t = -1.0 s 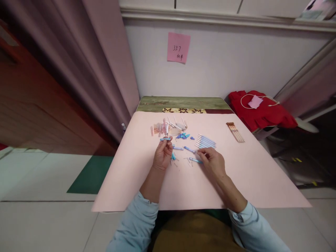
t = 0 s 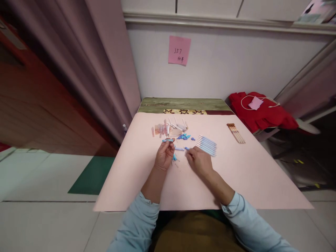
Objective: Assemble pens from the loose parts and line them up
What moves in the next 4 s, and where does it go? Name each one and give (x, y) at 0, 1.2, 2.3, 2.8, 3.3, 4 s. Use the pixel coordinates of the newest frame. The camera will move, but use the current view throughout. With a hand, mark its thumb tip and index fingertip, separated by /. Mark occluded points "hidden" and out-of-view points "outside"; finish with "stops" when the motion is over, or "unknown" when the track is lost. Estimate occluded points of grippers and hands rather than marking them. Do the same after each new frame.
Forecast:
turquoise pen upper barrel: (169, 140) (174, 143) (167, 140) (166, 139) (171, 142) (180, 147)
left hand: (169, 141)/(169, 140) (177, 144)/(177, 143) (166, 140)/(167, 140) (164, 141)/(166, 139) (169, 143)/(171, 142) (181, 147)/(182, 148)
right hand: (189, 153)/(188, 156) (183, 146)/(182, 145) (198, 159)/(196, 160) (181, 153)/(179, 154) (180, 153)/(181, 154) (187, 150)/(188, 152)

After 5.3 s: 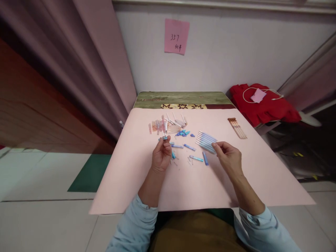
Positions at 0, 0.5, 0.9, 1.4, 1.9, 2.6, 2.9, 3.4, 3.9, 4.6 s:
turquoise pen upper barrel: (165, 138) (157, 137) (160, 137) (167, 139) (170, 141) (167, 136) (173, 134) (174, 135) (169, 134) (163, 138)
left hand: (162, 139)/(165, 139) (154, 139)/(157, 136) (157, 139)/(159, 137) (167, 140)/(167, 139) (172, 143)/(172, 140) (168, 138)/(170, 134) (172, 135)/(174, 131) (172, 136)/(173, 134) (168, 136)/(169, 133) (160, 140)/(161, 138)
right hand: (214, 144)/(214, 148) (216, 149)/(216, 150) (187, 159)/(185, 158) (185, 154)/(184, 153) (206, 149)/(206, 150) (215, 151)/(214, 152) (212, 152)/(212, 151) (213, 152)/(213, 153) (213, 150)/(213, 152) (200, 148)/(197, 148)

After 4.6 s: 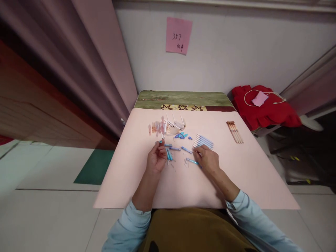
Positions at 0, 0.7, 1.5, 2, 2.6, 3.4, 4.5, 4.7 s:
turquoise pen upper barrel: (161, 141) (166, 143) (170, 145) (172, 143) (180, 141) (182, 144) stops
left hand: (159, 143)/(160, 142) (164, 145)/(165, 143) (168, 145)/(171, 143) (170, 144)/(171, 142) (178, 141)/(178, 141) (181, 143)/(182, 141) (188, 146)/(188, 146) (188, 147)/(189, 147)
right hand: (196, 152)/(194, 151) (196, 156)/(196, 156) (201, 154)/(201, 154) (215, 154)/(213, 154) (207, 156)/(207, 155) stops

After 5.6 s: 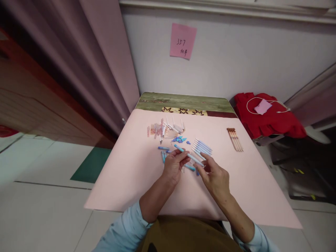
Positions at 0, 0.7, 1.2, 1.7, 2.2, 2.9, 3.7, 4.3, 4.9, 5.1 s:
turquoise pen upper barrel: (180, 148) (181, 148) (182, 148) (182, 148) (182, 149) (186, 149) (173, 147) (182, 148) (187, 150) (187, 152)
pale blue pen lower barrel: (195, 160) (196, 160) (196, 162) (194, 160) (192, 163) (192, 163) (172, 167) (178, 170) (180, 174) (181, 175)
small turquoise pen cap: hidden hidden hidden hidden hidden hidden (183, 139) (188, 138) (189, 141) (189, 142)
left hand: (188, 152)/(185, 150) (188, 153)/(186, 150) (189, 154)/(186, 150) (190, 153)/(189, 154) (190, 154)/(188, 158) (192, 156)/(190, 159) (175, 153)/(176, 154) (183, 156)/(184, 157) (187, 158)/(187, 160) (187, 160)/(188, 162)
right hand: (198, 164)/(201, 157) (197, 165)/(201, 163) (196, 165)/(198, 166) (197, 165)/(197, 166) (193, 167)/(193, 168) (193, 167)/(193, 171) (186, 141)/(183, 139) (189, 137)/(188, 135) (190, 141)/(188, 139) (191, 143)/(187, 141)

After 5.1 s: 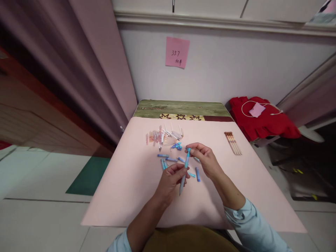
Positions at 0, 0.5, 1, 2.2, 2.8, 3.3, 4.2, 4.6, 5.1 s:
turquoise pen upper barrel: (187, 160) (192, 166) (183, 159) (224, 135) (225, 136) (227, 139) stops
pale blue pen lower barrel: (182, 184) (193, 192) (191, 177) (228, 143) (228, 143) (231, 149) stops
small turquoise pen cap: (189, 150) (192, 156) (180, 152) (223, 131) (224, 132) stops
left hand: (188, 168)/(189, 169) (196, 178)/(195, 178) (191, 167)/(188, 167) (155, 165)/(151, 161) (154, 165)/(151, 161) (154, 164)/(152, 162) (152, 167)/(151, 164) (156, 164)/(156, 161) (165, 168)/(165, 159)
right hand: (190, 150)/(187, 148) (194, 157)/(191, 155) (196, 171)/(196, 171) (230, 147)/(230, 148) (232, 147)/(232, 148) (219, 145)/(217, 148) (214, 157)/(211, 157) (210, 164)/(208, 164) (207, 165)/(205, 165)

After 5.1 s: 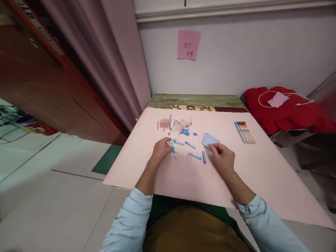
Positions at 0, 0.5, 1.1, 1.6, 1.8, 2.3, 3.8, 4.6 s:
turquoise pen upper barrel: (171, 145) (170, 144) (168, 142) (196, 150) (200, 150) (192, 140) (186, 146) (157, 140)
left hand: (171, 148)/(172, 141) (170, 149)/(170, 140) (170, 147)/(167, 140) (192, 148)/(191, 146) (196, 148)/(195, 147) (174, 141)/(172, 139) (186, 151)/(184, 146) (162, 141)/(162, 141)
right hand: (212, 146)/(211, 148) (211, 146)/(210, 148) (210, 147)/(209, 148) (201, 153)/(200, 147) (201, 152)/(199, 149) (191, 142)/(191, 141) (190, 146)/(191, 145) (198, 143)/(197, 142)

